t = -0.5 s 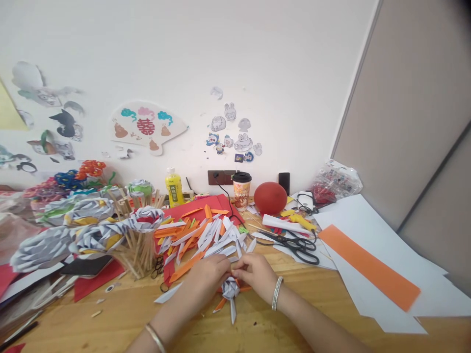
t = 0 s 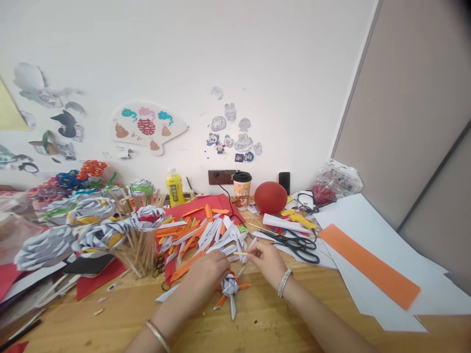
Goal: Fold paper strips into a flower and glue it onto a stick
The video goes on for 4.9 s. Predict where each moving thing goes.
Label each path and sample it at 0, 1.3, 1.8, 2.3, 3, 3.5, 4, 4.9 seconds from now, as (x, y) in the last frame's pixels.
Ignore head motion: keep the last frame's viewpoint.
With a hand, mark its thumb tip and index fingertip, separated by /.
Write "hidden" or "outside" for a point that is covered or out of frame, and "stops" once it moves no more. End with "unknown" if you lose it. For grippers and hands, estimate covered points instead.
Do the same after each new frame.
white and orange paper flower: (230, 285) (229, 285) (230, 285) (229, 284) (232, 273) (234, 272) (236, 274) (235, 270)
left hand: (227, 270)/(227, 279) (228, 271)/(228, 283) (228, 283)/(226, 276) unknown
right hand: (249, 255)/(248, 257) (249, 259)/(246, 259) (253, 254)/(250, 253) (244, 265)/(240, 267) (238, 262)/(236, 261) (241, 260)/(242, 264) stops

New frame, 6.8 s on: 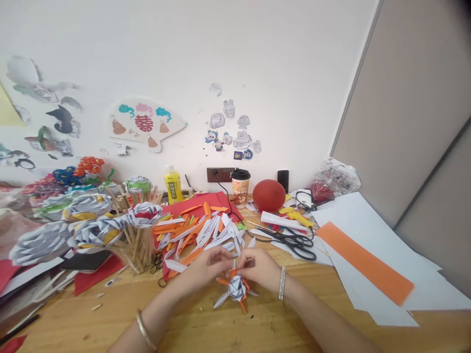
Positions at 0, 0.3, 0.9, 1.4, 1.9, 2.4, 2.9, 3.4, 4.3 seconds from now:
white and orange paper flower: (237, 287) (234, 287) (233, 287) (232, 286) (232, 286) (233, 287) (233, 282) stops
left hand: (235, 266)/(234, 267) (238, 264)/(229, 270) (234, 262)/(227, 265) (230, 262)/(225, 265) (229, 261)/(225, 265) (231, 262)/(226, 266) (229, 259)/(224, 264) (226, 261)/(227, 259) (231, 265)/(231, 275)
right hand: (236, 274)/(239, 274) (235, 274)/(233, 272) (233, 273)/(227, 276) (230, 282)/(224, 280) (231, 277)/(226, 282) (233, 276)/(227, 284) (237, 270)/(232, 283) (254, 264)/(251, 261) (236, 266)/(234, 270)

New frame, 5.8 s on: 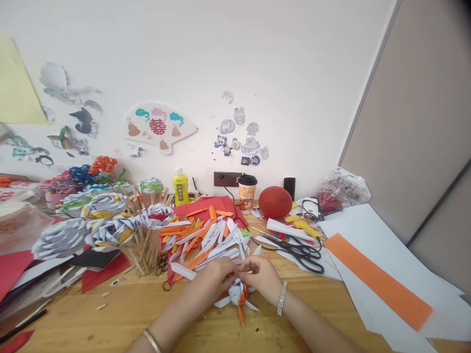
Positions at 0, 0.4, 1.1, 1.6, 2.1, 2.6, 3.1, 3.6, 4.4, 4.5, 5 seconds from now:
white and orange paper flower: (238, 292) (240, 292) (236, 288) (236, 287) (233, 289) (234, 287) (235, 288) (235, 288) (239, 283) (241, 283) (237, 268)
left hand: (235, 276)/(238, 282) (236, 277)/(240, 282) (229, 279)/(239, 276) (232, 274)/(238, 276) (232, 276)/(236, 282) (230, 272)/(233, 280) (234, 273)/(235, 282) (231, 272)/(234, 278) (239, 295)/(252, 274) (241, 293)/(255, 277) (235, 257)/(236, 254)
right hand: (238, 275)/(240, 274) (238, 275)/(239, 271) (241, 273)/(234, 271) (241, 273)/(233, 270) (240, 273)/(234, 271) (255, 259)/(249, 258) (236, 273)/(235, 275) (237, 273)/(235, 278) (246, 267)/(241, 265) (245, 262)/(241, 259) (245, 259)/(247, 256)

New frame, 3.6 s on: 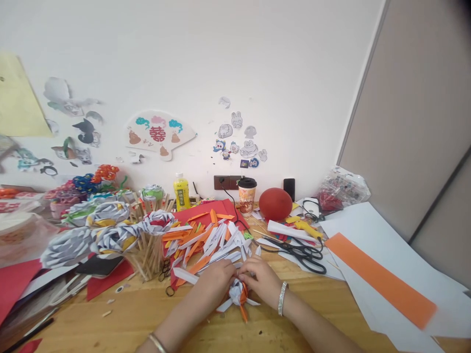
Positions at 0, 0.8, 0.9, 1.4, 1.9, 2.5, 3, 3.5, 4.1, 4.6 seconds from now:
white and orange paper flower: (238, 291) (241, 286) (244, 286) (239, 271) (239, 276) (240, 284) (243, 290) (243, 290) (241, 283) (240, 285)
left hand: (233, 276)/(236, 282) (242, 298)/(254, 277) (244, 296)/(256, 280) (236, 260)/(237, 257) (240, 266)/(238, 272) (244, 268)/(237, 255) (250, 283)/(250, 276) (252, 288)/(250, 278) (245, 269)/(242, 269) (243, 270)/(237, 270)
right hand: (239, 276)/(238, 281) (248, 270)/(243, 268) (247, 265)/(242, 262) (247, 262)/(248, 259) (244, 267)/(242, 266) (243, 271)/(242, 265) (245, 276)/(241, 274) (245, 272)/(245, 272) (243, 269)/(246, 267) (243, 272)/(243, 265)

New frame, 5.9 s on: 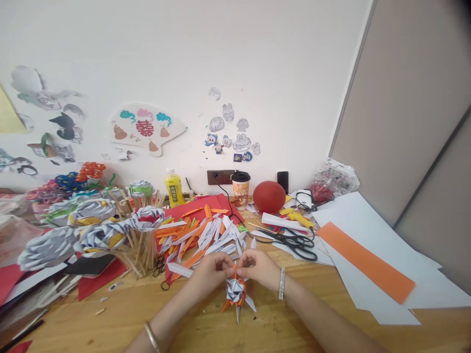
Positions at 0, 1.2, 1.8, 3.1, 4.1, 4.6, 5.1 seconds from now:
left hand: (239, 270)/(234, 274) (239, 269)/(233, 274) (237, 272)/(232, 277) (235, 272)/(234, 273) (238, 267)/(236, 264) (240, 269)/(233, 269) (235, 269)/(231, 271)
right hand: (235, 272)/(240, 270) (235, 278)/(236, 275) (236, 281)/(238, 280) (238, 275)/(233, 274) (240, 273)/(233, 271) (234, 273)/(232, 280) (235, 273)/(230, 278)

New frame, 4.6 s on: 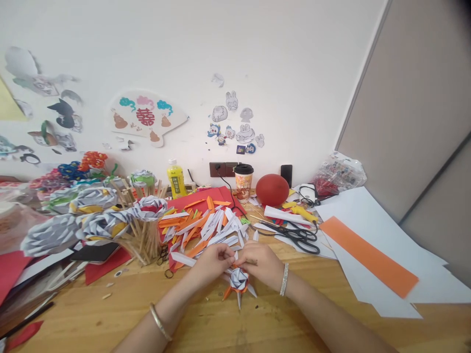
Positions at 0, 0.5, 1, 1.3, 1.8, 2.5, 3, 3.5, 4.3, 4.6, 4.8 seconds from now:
white and orange paper flower: (238, 278) (237, 279) (237, 278) (237, 276) (235, 277) (233, 273) (233, 268) (233, 269) (232, 263) (234, 274) (233, 272)
left hand: (242, 259)/(235, 260) (237, 260)/(234, 261) (235, 259)/(234, 260) (235, 257)/(233, 259) (233, 257)/(232, 259) (228, 253)/(229, 258) (226, 249)/(228, 254) (228, 248)/(229, 253) (227, 243)/(225, 248) (236, 253)/(233, 259) (234, 254)/(233, 258)
right hand: (237, 264)/(235, 270) (237, 264)/(233, 268) (238, 262)/(232, 266) (238, 263)/(233, 266) (240, 264)/(230, 268) (244, 265)/(225, 268) (244, 264)/(224, 261) (246, 266)/(225, 262) (253, 255)/(234, 249) (256, 245)/(253, 247) (262, 247)/(261, 246)

